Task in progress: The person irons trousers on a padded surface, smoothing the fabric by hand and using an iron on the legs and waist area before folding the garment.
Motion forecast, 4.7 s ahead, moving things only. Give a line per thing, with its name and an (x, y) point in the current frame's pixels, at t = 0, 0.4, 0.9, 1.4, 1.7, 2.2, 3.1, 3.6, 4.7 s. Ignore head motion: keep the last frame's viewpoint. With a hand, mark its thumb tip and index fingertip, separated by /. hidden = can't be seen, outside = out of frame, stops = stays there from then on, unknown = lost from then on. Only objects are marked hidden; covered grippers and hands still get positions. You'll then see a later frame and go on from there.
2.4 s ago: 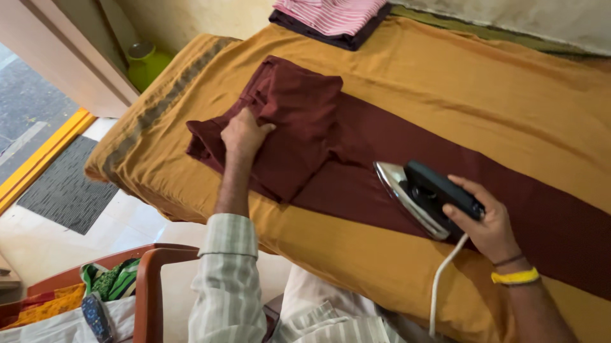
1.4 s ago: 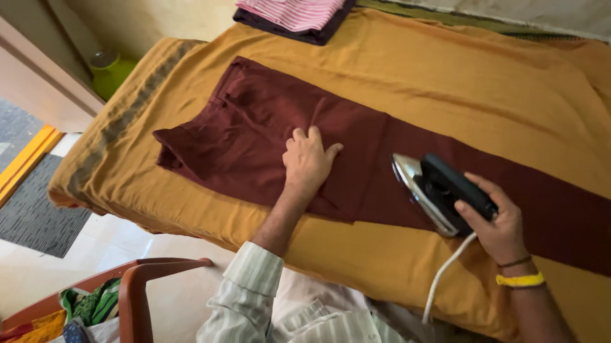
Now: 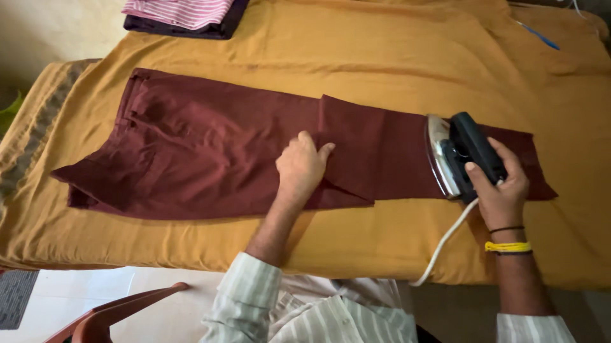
maroon trousers: (282, 152) (273, 153) (271, 150) (268, 151) (272, 150) (274, 157) (263, 152) (256, 153) (272, 152)
black and chrome clothes iron: (460, 157) (497, 157) (528, 164) (581, 168) (588, 170) (588, 170) (588, 170) outside outside
left hand: (328, 146)/(310, 143) (449, 151)/(443, 119) (372, 145)/(367, 139) (397, 192)/(399, 159) (386, 184)/(397, 153) (383, 185)/(392, 165) (409, 189)/(407, 187) (407, 190)/(407, 185) (352, 108)/(350, 99)
right hand: (470, 165)/(490, 143) (500, 164)/(525, 145) (529, 172)/(561, 157) (599, 162)/outside (401, 169)/(413, 139) (534, 177)/(559, 175) (529, 156)/(526, 154) (543, 170)/(556, 162) (543, 157)/(559, 125)

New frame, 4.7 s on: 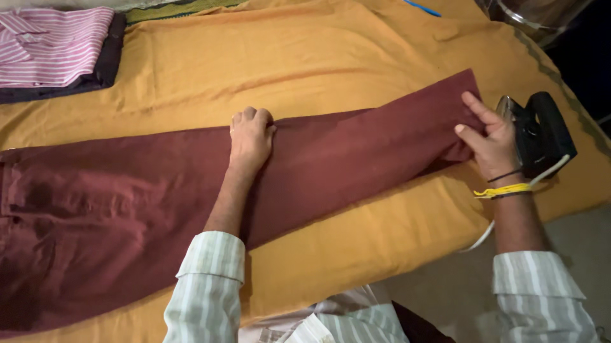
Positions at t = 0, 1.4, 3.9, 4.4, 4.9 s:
maroon trousers: (200, 200) (197, 201) (265, 195) (254, 195) (159, 45)
left hand: (273, 127)/(269, 119) (294, 129)/(292, 118) (72, 189)/(65, 174) (6, 204)/(22, 188) outside
right hand: (459, 130)/(463, 97) (431, 128)/(441, 108) unknown

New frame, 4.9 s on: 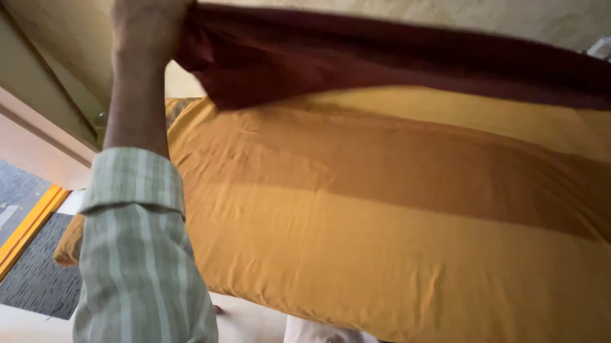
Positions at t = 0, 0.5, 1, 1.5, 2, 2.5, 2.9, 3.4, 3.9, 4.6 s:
maroon trousers: (372, 52) (380, 155) (369, 204) (336, 189) (343, 187) (334, 188) (339, 185) (322, 181) (341, 182) (352, 191)
left hand: (191, 16)/(184, 18) (215, 174)/(218, 163) (183, 226)/(190, 210) (277, 180)/(280, 163) (321, 140)/(313, 118) (325, 135)/(314, 116) (324, 130)/(314, 113) (400, 170)/(399, 147) (489, 233)/(490, 192) (491, 269)/(492, 198)
right hand: (573, 222)/(572, 215) (579, 229)/(574, 223) (602, 259)/(594, 254) outside (591, 210)/(600, 205) (610, 216)/outside outside outside (510, 220)/(517, 195) (543, 209)/(560, 189)

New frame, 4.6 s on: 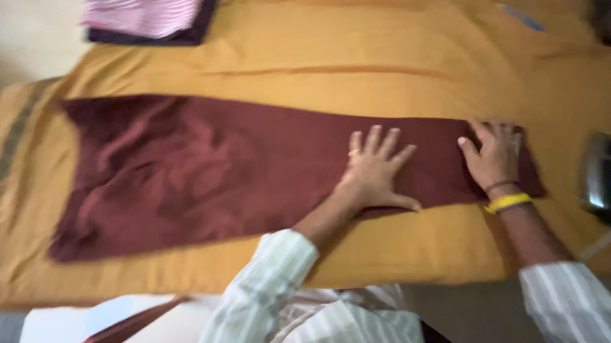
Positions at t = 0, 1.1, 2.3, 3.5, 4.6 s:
maroon trousers: (272, 171) (290, 171) (290, 171) (284, 172) (299, 164)
left hand: (417, 214)/(410, 144) (217, 133)/(195, 103) (192, 119)/(180, 98) (150, 184)/(126, 183) (160, 170)/(152, 173)
right hand: (457, 142)/(469, 120) (223, 163)/(221, 139) (177, 226)/(159, 200) (187, 193)/(178, 162) (186, 210)/(173, 159)

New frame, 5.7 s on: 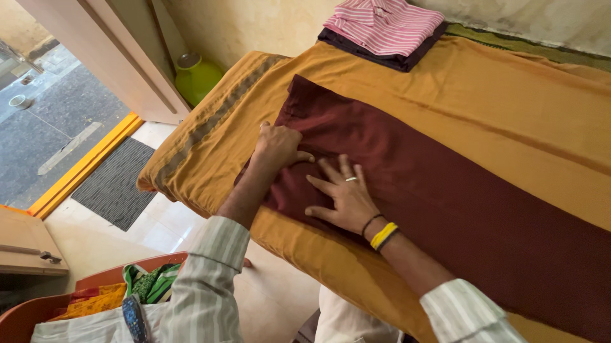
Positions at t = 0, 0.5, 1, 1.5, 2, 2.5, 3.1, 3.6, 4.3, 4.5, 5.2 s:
maroon trousers: (439, 210) (433, 212) (436, 215) (435, 215) (443, 215) (443, 215) (443, 215) (433, 206) (427, 199) stops
left hand: (313, 163)/(291, 148) (254, 127)/(250, 129) (258, 162)/(243, 172) (255, 162)/(239, 169) (331, 169)/(317, 154) (335, 117)/(326, 101) (321, 102)/(318, 86) (304, 86)/(290, 72) (298, 82)/(290, 82) (298, 79)/(288, 80) (305, 93)/(299, 89)
right hand: (309, 215)/(312, 176) (292, 229)/(311, 165) (296, 218)/(310, 166) (292, 207)/(322, 158) (341, 172)/(339, 153) (334, 155)/(338, 136) (340, 136)/(350, 116) (368, 109)/(375, 108) (377, 98)/(383, 100) stops

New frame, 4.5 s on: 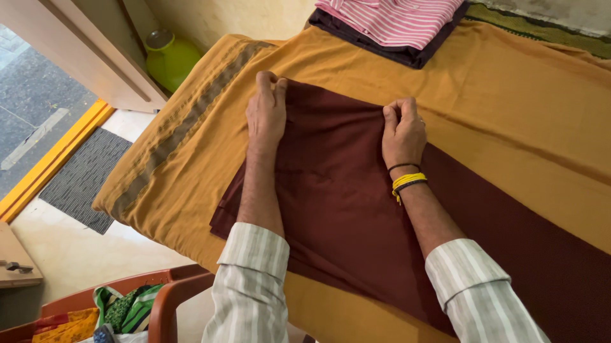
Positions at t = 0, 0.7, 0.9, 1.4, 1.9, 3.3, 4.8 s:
left hand: (285, 82)/(272, 83) (293, 101)/(286, 94) (286, 88)/(278, 91) (287, 85)/(277, 90) (282, 91)/(273, 89) (330, 128)/(313, 93) (421, 186)/(421, 151)
right hand: (387, 105)/(394, 108) (385, 105)/(393, 108) (385, 104)/(392, 107) (381, 106)/(390, 110) (380, 109)/(391, 108) (349, 150)/(354, 121) (456, 253)/(482, 213)

